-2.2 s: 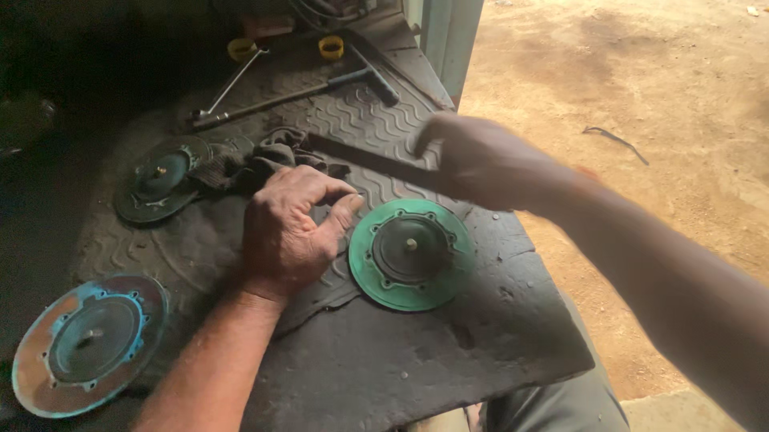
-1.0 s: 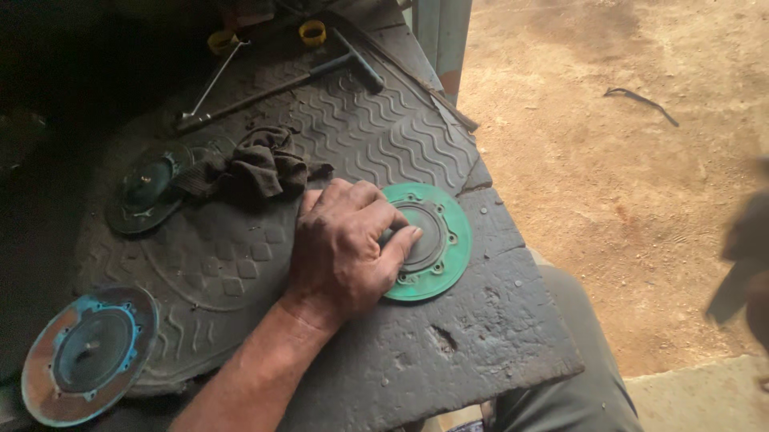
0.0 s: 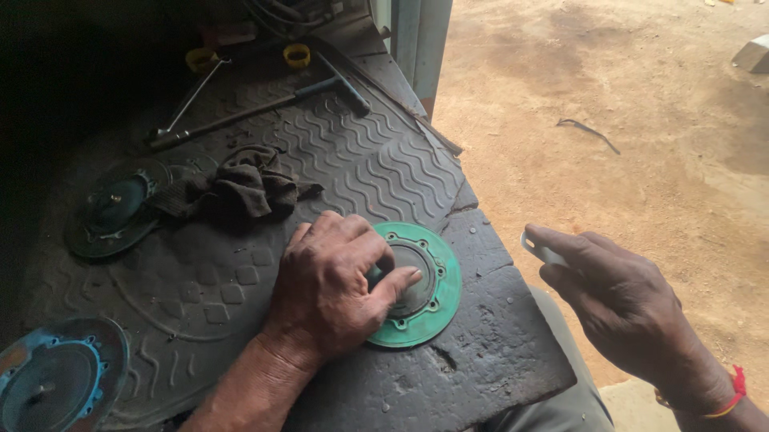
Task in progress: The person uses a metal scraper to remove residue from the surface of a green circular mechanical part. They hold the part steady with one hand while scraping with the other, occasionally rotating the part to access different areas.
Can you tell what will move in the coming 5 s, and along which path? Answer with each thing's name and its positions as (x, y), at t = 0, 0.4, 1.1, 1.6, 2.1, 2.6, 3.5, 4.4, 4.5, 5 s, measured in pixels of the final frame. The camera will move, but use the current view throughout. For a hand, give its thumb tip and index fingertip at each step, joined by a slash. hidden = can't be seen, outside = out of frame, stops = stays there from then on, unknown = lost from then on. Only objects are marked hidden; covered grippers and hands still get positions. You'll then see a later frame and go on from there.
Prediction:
long flat metal scraper blade: (543, 251) (547, 258) (512, 277) (651, 331) (635, 321) (639, 344) (640, 353) (627, 341) (632, 352) (632, 339)
left hand: (411, 279)/(380, 273) (392, 261)/(369, 243) (398, 318)/(381, 237) (399, 332)/(386, 243) (397, 328)/(387, 242) stops
right hand: (544, 277)/(533, 231) (547, 285)/(538, 237) (532, 306)/(506, 269) (480, 315)/(444, 273) (473, 308)/(435, 267) (495, 346)/(434, 274) (481, 329)/(431, 274) (469, 312)/(426, 265) (455, 313)/(414, 265) (462, 302)/(423, 260)

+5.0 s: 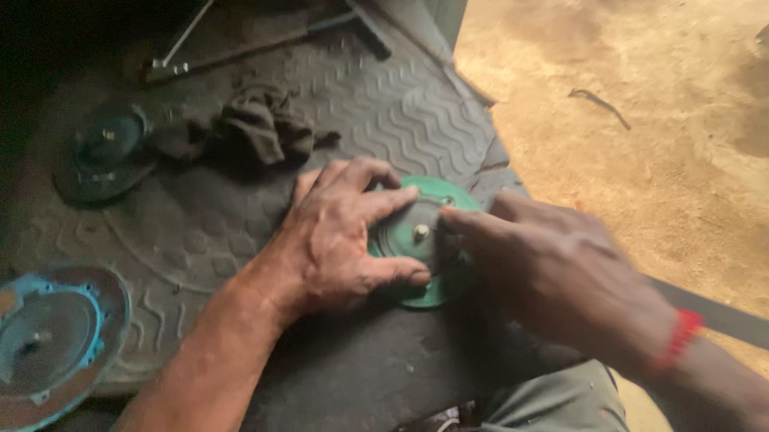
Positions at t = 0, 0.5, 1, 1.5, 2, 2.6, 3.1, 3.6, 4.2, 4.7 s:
long flat metal scraper blade: (678, 300) (689, 306) (700, 293) (677, 279) (651, 269) (664, 273) (656, 269) (650, 287) (642, 286) (653, 278)
left hand: (418, 283)/(410, 192) (418, 282)/(413, 190) (412, 285)/(398, 169) (405, 287)/(401, 194) (407, 287)/(404, 195) (404, 288)/(399, 195) (405, 283)/(402, 191) (398, 263)/(386, 166) (438, 291)/(390, 147) (429, 287)/(402, 154)
right hand: (490, 259)/(450, 214) (495, 268)/(460, 221) (513, 266)/(491, 229) (495, 266)/(454, 227) (492, 264)/(444, 223) (488, 263)/(444, 229) (481, 258)/(436, 219) (486, 237)/(468, 195) (473, 230)/(464, 195) (483, 240)/(461, 215)

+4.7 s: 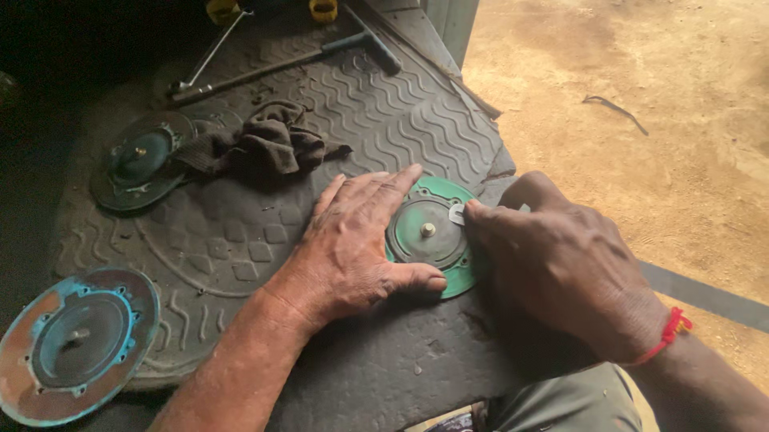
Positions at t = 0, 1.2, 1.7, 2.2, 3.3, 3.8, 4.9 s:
green circular mechanical part: (430, 236) (428, 238) (428, 238) (430, 240) (423, 239) (417, 241) (412, 234)
long flat metal scraper blade: (661, 281) (659, 278) (622, 248) (623, 265) (612, 265) stops
left hand: (439, 291)/(411, 165) (433, 291)/(410, 171) (433, 287)/(413, 164) (433, 248)/(406, 222) (426, 235)/(405, 219) (424, 235)/(404, 219) (412, 225)/(398, 220)
right hand: (491, 245)/(469, 221) (471, 237)/(451, 206) (474, 235)/(450, 228) (460, 235)/(441, 215) (453, 229)/(433, 204) (447, 229)/(432, 209) (455, 226)/(440, 202)

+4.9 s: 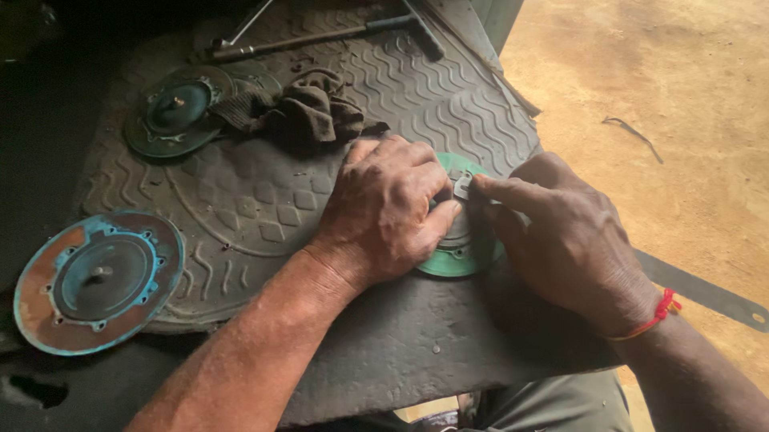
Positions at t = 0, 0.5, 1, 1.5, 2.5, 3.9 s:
long flat metal scraper blade: (651, 268) (705, 296) (684, 284) (669, 264) (684, 268) (669, 283)
left hand: (453, 206)/(438, 200) (477, 267)/(446, 167) (474, 271)/(440, 167) (472, 266)/(443, 170) (473, 266)/(443, 168) (466, 208)/(443, 200)
right hand: (493, 213)/(481, 188) (518, 244)/(515, 219) (497, 230)/(477, 208) (493, 231)/(475, 210) (496, 229)/(478, 227) (501, 224)/(486, 203)

